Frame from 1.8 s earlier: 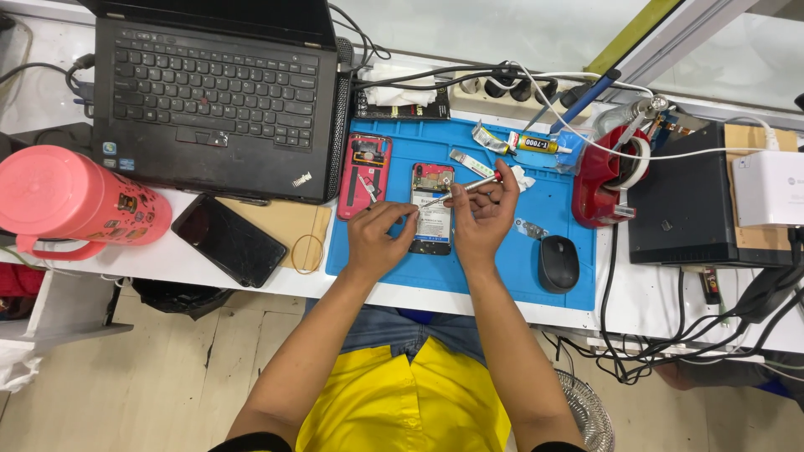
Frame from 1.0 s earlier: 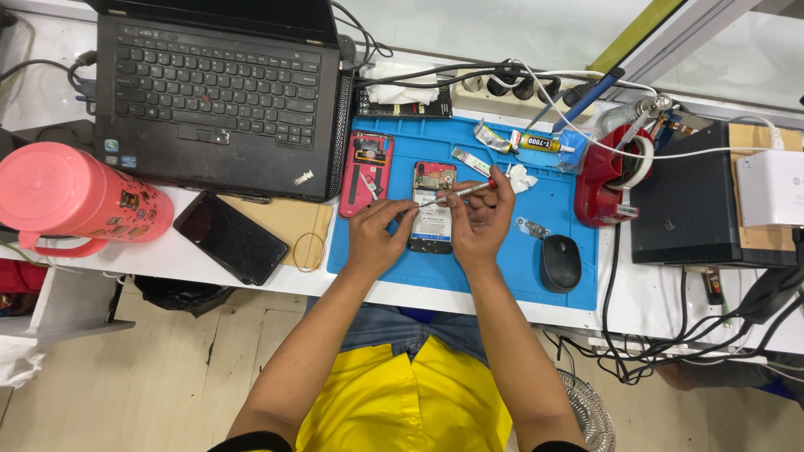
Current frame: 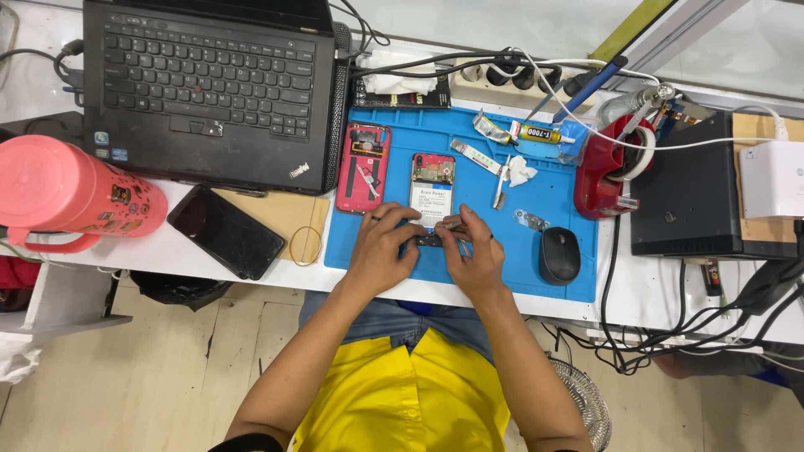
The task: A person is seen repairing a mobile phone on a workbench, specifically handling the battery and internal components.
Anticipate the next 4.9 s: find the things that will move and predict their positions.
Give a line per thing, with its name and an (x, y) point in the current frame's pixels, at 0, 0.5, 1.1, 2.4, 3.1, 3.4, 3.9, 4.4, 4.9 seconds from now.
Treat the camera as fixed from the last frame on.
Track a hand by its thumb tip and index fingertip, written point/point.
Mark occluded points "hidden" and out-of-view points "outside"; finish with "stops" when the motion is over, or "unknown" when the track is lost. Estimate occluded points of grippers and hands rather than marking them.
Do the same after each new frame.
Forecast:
silver precision screwdriver with red cap: (450, 226) (449, 227) (448, 226) (425, 228) stops
left hand: (410, 240)/(424, 235) (406, 237)/(423, 234) (406, 235)/(421, 230) (393, 244)/(409, 238) stops
right hand: (445, 230)/(467, 205) (444, 231)/(465, 209) (444, 230)/(468, 204) (427, 231)/(426, 207) (425, 233)/(428, 217) (427, 231)/(427, 214) (418, 234)/(427, 219) (425, 232)/(426, 217) (418, 232)/(431, 214)

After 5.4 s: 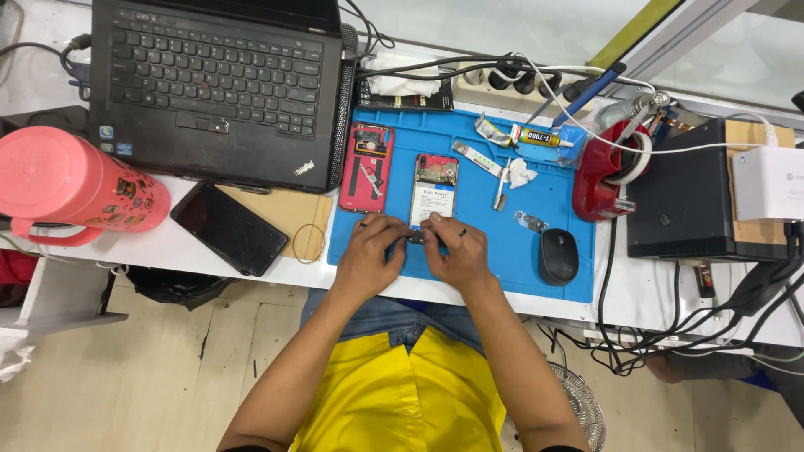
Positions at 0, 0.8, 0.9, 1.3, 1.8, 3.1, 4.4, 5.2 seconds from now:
silver precision screwdriver with red cap: (427, 226) (428, 225) (429, 226) (464, 218) (467, 220) (469, 222) (443, 228) (427, 221)
left hand: (401, 239)/(412, 235) (402, 240)/(413, 235) (401, 240)/(414, 236) (425, 242)/(428, 229) (426, 237)/(430, 230) (423, 234)/(424, 234) (411, 241)/(415, 236) (401, 238)/(408, 231)
right hand: (425, 230)/(427, 214) (426, 228)/(429, 210) (428, 228)/(434, 209) (452, 213)/(498, 188) (451, 218)/(498, 193) (454, 220)/(503, 197) (430, 228)/(465, 206) (419, 221)/(435, 197)

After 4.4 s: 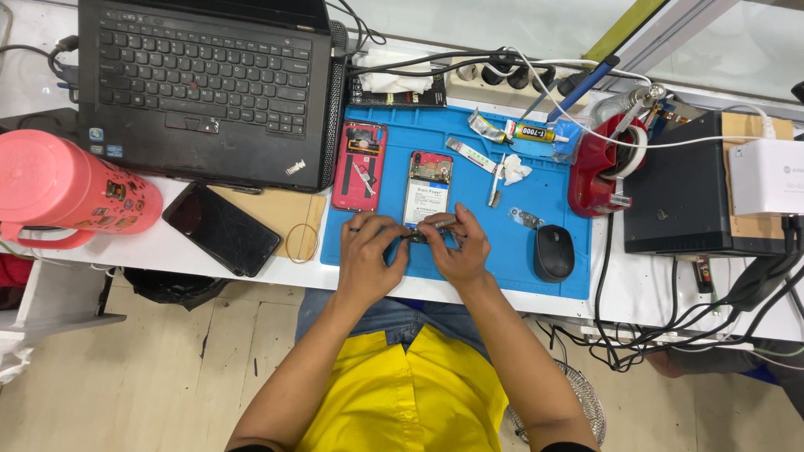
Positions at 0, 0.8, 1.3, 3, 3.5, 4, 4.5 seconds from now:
silver precision screwdriver with red cap: (437, 226) (420, 219) (417, 220) hidden hidden hidden hidden
left hand: (404, 239)/(408, 234) (395, 237)/(402, 229) (393, 236)/(400, 231) outside/(764, 429) (583, 338)/(568, 344) unknown
right hand: (424, 225)/(458, 203) (412, 219)/(428, 195) (411, 221)/(425, 197) (403, 227)/(389, 211) (403, 229)/(388, 213) (405, 227)/(396, 211) (406, 230)/(396, 211)

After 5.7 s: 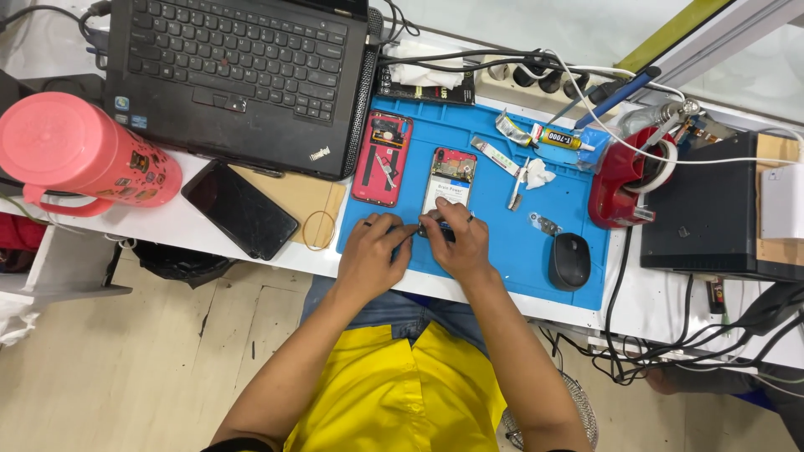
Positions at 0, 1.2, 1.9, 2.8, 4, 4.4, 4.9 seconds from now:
silver precision screwdriver with red cap: (430, 218) (430, 217) (430, 218) (447, 211) (402, 152) (395, 144) (475, 158)
left hand: (409, 236)/(416, 231) (409, 238)/(416, 231) (408, 237)/(416, 232) (409, 237)/(416, 232) (420, 250)/(420, 242) (418, 248)/(417, 242) (422, 199)/(425, 183)
right hand: (429, 218)/(437, 199) (422, 220)/(432, 201) (423, 218)/(435, 198) (441, 209)/(471, 186) (399, 155)/(421, 115) (390, 151)/(403, 111) (472, 154)/(507, 127)

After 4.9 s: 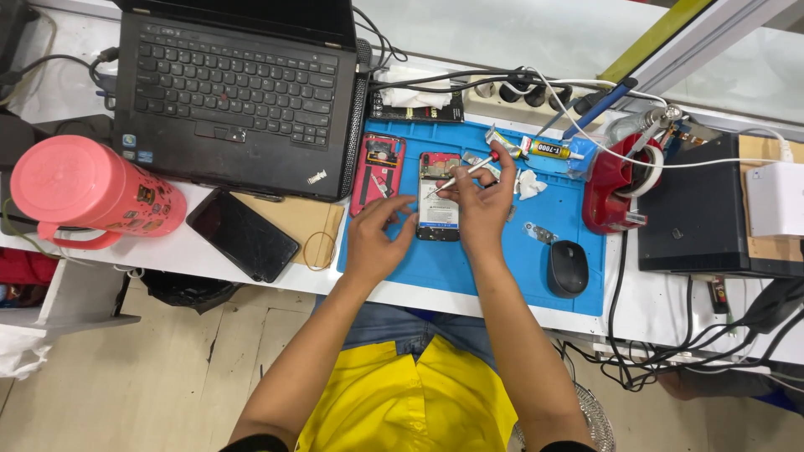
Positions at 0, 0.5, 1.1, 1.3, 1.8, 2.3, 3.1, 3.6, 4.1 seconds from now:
silver precision screwdriver with red cap: (465, 175) (476, 182) (487, 191) (484, 192) (473, 198) (453, 173) (442, 138) (438, 139) (431, 138)
left hand: (415, 216)/(417, 201) (442, 201)/(451, 197) (441, 205)/(439, 204) (441, 205)/(439, 205) (438, 207)/(437, 207) (435, 186)/(433, 184) (406, 166)/(421, 159) stops
right hand: (461, 172)/(494, 144) (479, 174)/(513, 148) (483, 187)/(530, 164) (476, 189)/(523, 165) (464, 197)/(508, 176) (457, 175)/(482, 146) (441, 143)/(456, 108) (436, 144)/(448, 109) (438, 144)/(437, 110)

